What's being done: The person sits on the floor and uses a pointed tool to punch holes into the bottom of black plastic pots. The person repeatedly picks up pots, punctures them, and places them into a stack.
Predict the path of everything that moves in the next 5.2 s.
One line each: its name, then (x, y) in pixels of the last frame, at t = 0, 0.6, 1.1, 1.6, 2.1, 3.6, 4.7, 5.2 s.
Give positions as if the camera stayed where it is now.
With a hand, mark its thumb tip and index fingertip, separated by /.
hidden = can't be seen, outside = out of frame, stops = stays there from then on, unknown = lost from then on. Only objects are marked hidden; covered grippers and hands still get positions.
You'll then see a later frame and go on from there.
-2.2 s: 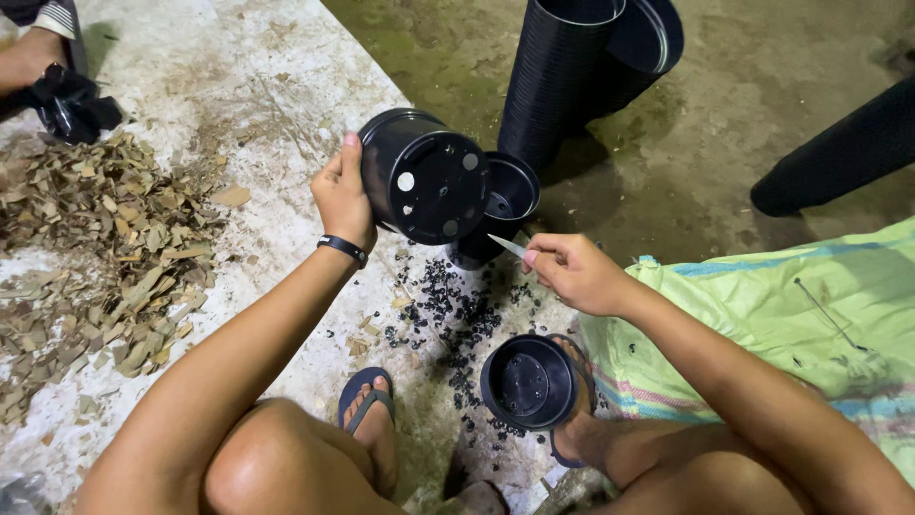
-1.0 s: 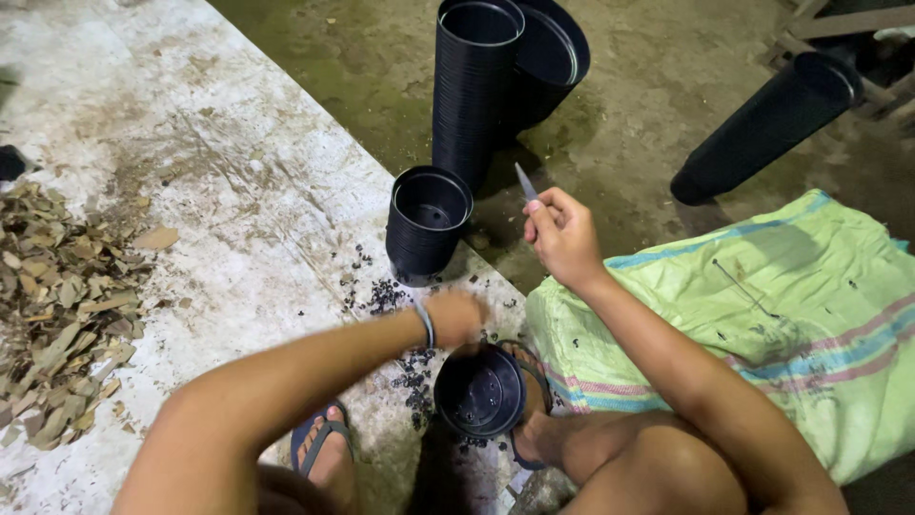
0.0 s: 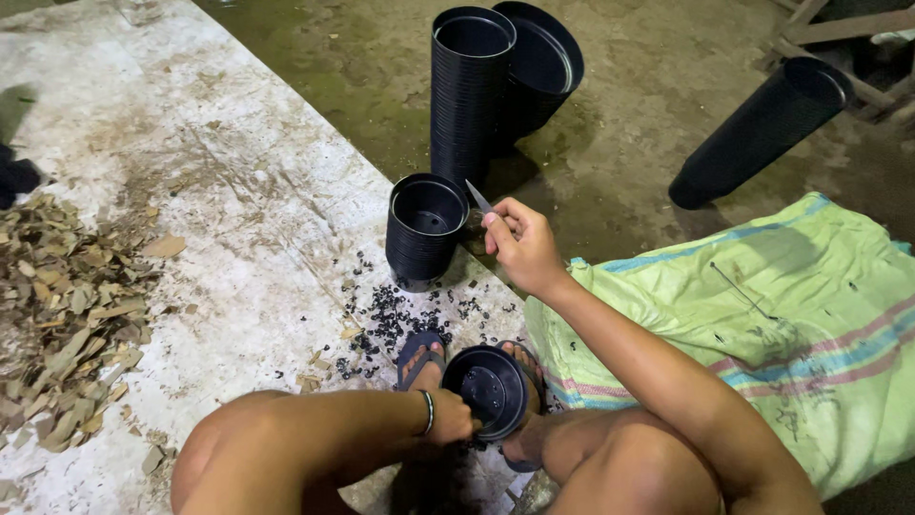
small pointed metal blade: (482, 202) (447, 196) (446, 193) (445, 197) (443, 201) (477, 213) (461, 238) (428, 262)
black plastic pot: (483, 392) (484, 393) (482, 394) (480, 394) (482, 393) (411, 277) (403, 278) (401, 292)
left hand: (451, 437)/(462, 426) (462, 439)/(467, 428) (468, 439)/(468, 429) (467, 436)/(466, 428) (459, 439)/(469, 430) (362, 229)/(370, 258) (410, 330)/(392, 225) (404, 344)/(401, 240)
right hand: (486, 218)/(485, 227) (454, 213)/(454, 224) (453, 213)/(454, 224) (453, 216)/(453, 226) (452, 218)/(453, 229) (453, 258)/(477, 230) (451, 248)/(467, 251) (438, 270)/(449, 259)

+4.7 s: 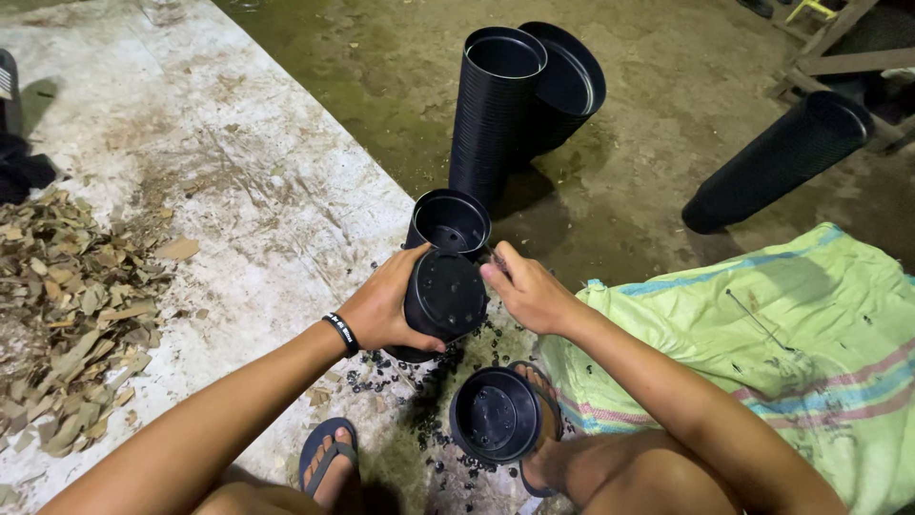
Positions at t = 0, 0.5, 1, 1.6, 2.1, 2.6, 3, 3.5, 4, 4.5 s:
small pointed metal blade: (495, 257) (464, 281) (461, 288) (458, 281) (458, 272) (453, 281) (461, 299) (453, 295) (478, 280) (471, 283)
black plastic pot: (440, 298) (438, 311) (443, 324) (420, 299) (417, 280) (409, 260) (408, 249) (405, 255) (412, 289) (420, 295)
left hand: (441, 349)/(426, 242) (434, 363)/(435, 257) (441, 376)/(445, 273) (416, 345)/(439, 258) (421, 331)/(436, 244) (406, 319)/(435, 241) (416, 280)/(436, 246) (405, 313)/(410, 231) (407, 340)/(405, 238) (414, 346)/(415, 244)
right hand: (485, 267)/(500, 270) (474, 290)/(485, 280) (469, 298)/(483, 285) (465, 288)/(489, 292) (468, 281)/(470, 278) (450, 279)/(447, 290) (454, 284)/(446, 306) (464, 296)/(461, 320) (490, 283)/(499, 282) (481, 291)/(495, 282)

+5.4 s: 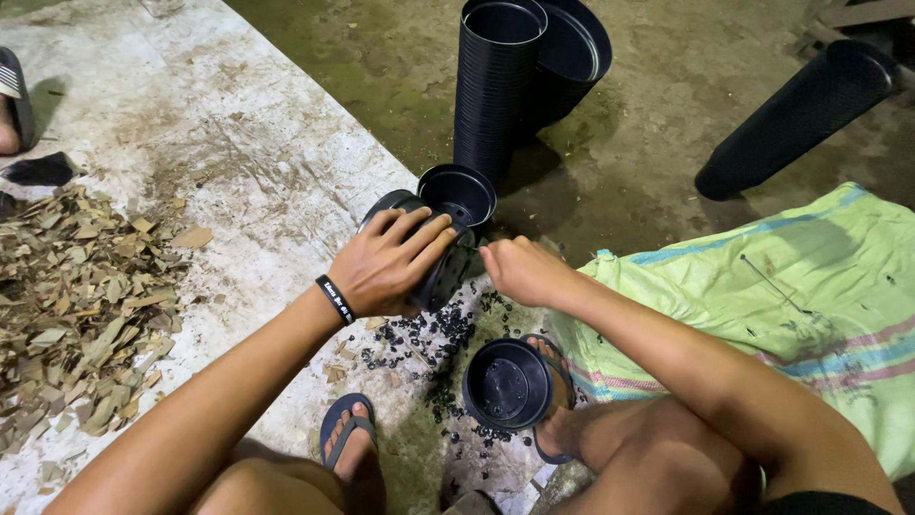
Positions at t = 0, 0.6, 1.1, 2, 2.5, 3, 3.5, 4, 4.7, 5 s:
small pointed metal blade: (478, 249) (484, 266) (476, 237) (471, 253) (464, 257) (457, 272) (442, 286) (450, 264) (459, 277) (449, 252)
black plastic pot: (425, 252) (408, 228) (393, 229) (413, 252) (418, 262) (415, 263) (419, 266) (400, 225) (393, 184) (387, 191)
left hand: (412, 307)/(451, 229) (406, 267)/(429, 250) (403, 289)/(402, 206) (412, 299)/(439, 217) (414, 312)/(424, 218) (414, 308)/(405, 209) (421, 313)/(413, 216) (406, 280)/(426, 200) (403, 230)/(419, 205) (403, 228)/(408, 189)
right hand: (479, 251)/(498, 273) (483, 254)/(496, 285) (491, 242)/(488, 260) (473, 257)/(479, 272) (494, 271)/(483, 258) (473, 278)/(489, 268) (470, 286)/(466, 271) (456, 273)/(477, 273) (455, 264)/(460, 290) (457, 248)/(459, 280)

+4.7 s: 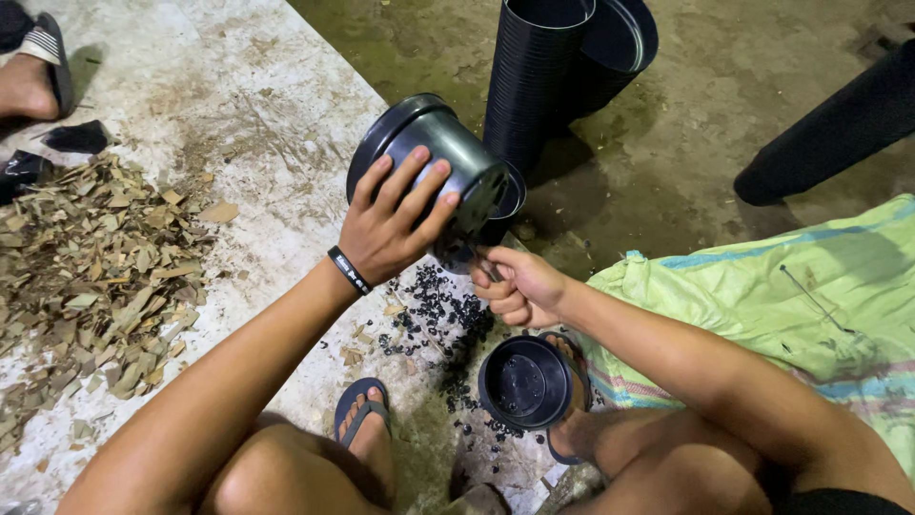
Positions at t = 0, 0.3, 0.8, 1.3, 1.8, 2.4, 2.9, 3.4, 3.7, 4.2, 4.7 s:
small pointed metal blade: (486, 266) (478, 240) (492, 264) (469, 263) (491, 238) (473, 255) (480, 272) (470, 257) (478, 271) (475, 261) (470, 255)
black plastic pot: (429, 167) (422, 174) (440, 191) (440, 211) (437, 209) (428, 199) (428, 179) (416, 175) (425, 180) (422, 188) (429, 195)
left hand: (435, 216)/(454, 190) (435, 213)/(444, 173) (446, 218)/(467, 179) (440, 266)/(471, 179) (440, 262)/(414, 156) (437, 264)/(421, 172) (431, 215)/(438, 184) (444, 229)/(418, 171) (436, 230)/(435, 188) (441, 237)/(421, 177) (447, 253)/(448, 170)
right hand: (483, 253)/(487, 280) (486, 236)/(486, 269) (486, 249)/(496, 281) (474, 269)/(492, 275) (502, 251)/(522, 245) (487, 257)/(497, 272) (477, 265)/(488, 285) (477, 255)/(481, 280) (475, 260)/(484, 286) (479, 256)/(490, 282) (472, 259)/(484, 287)

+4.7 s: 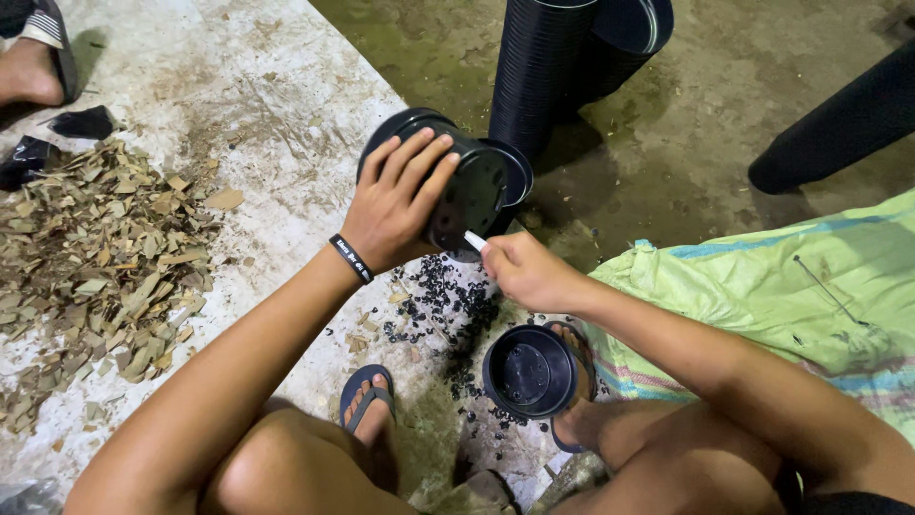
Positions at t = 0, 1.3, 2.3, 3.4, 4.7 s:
small pointed metal blade: (476, 242) (486, 232) (599, 146) (599, 149) (577, 150)
black plastic pot: (435, 179) (433, 191) (478, 148) (496, 165) (496, 165)
black plastic pot: (529, 372) (529, 372) (529, 372) (548, 364) (546, 368)
left hand: (452, 239)/(455, 153) (441, 253)/(438, 145) (492, 197)/(505, 105) (499, 411)/(497, 398) (509, 419)/(509, 414)
right hand: (478, 246)/(490, 275) (500, 248)/(515, 246) (602, 159)/(590, 183) (603, 163)/(594, 189) (580, 164)/(571, 192)

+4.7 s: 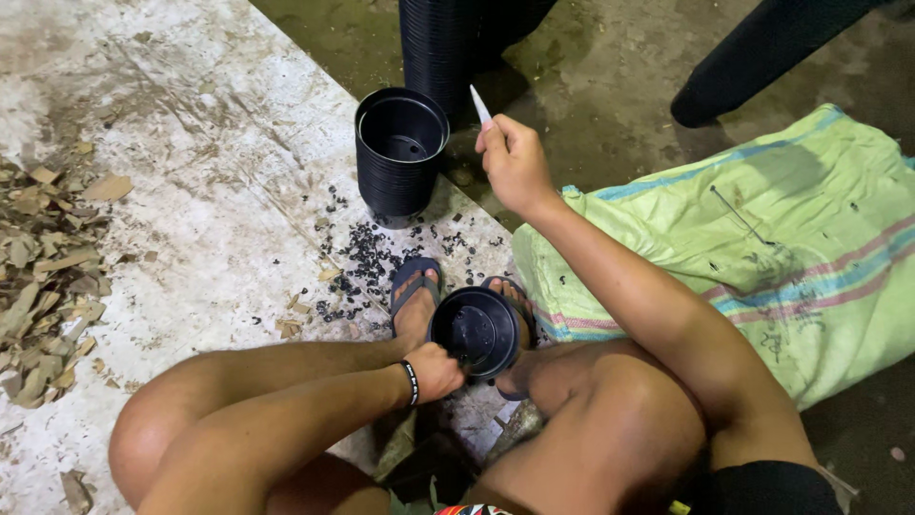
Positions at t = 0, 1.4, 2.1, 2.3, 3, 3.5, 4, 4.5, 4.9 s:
small pointed metal blade: (482, 109) (423, 211) (408, 214) (410, 203) (410, 189) (404, 197) (406, 194) (414, 188) (418, 196)
black plastic pot: (473, 332) (391, 239) (375, 248) (366, 234) (349, 181) (334, 167) (334, 166) (341, 166) (340, 149)
left hand: (452, 384)/(452, 379) (352, 178)/(351, 219) (381, 205)/(362, 217) (378, 195)/(356, 200) (366, 171)/(329, 164) (359, 165)/(307, 165) (345, 168)/(305, 161) (348, 170)/(315, 158) (368, 190)/(320, 151)
right hand: (485, 124)/(481, 153) (440, 221)/(452, 211) (422, 219)/(436, 205) (420, 212)/(440, 198) (418, 195)/(432, 212) (408, 188)/(413, 216) (411, 205)/(418, 212) (425, 200)/(426, 208) (420, 187)/(420, 206)

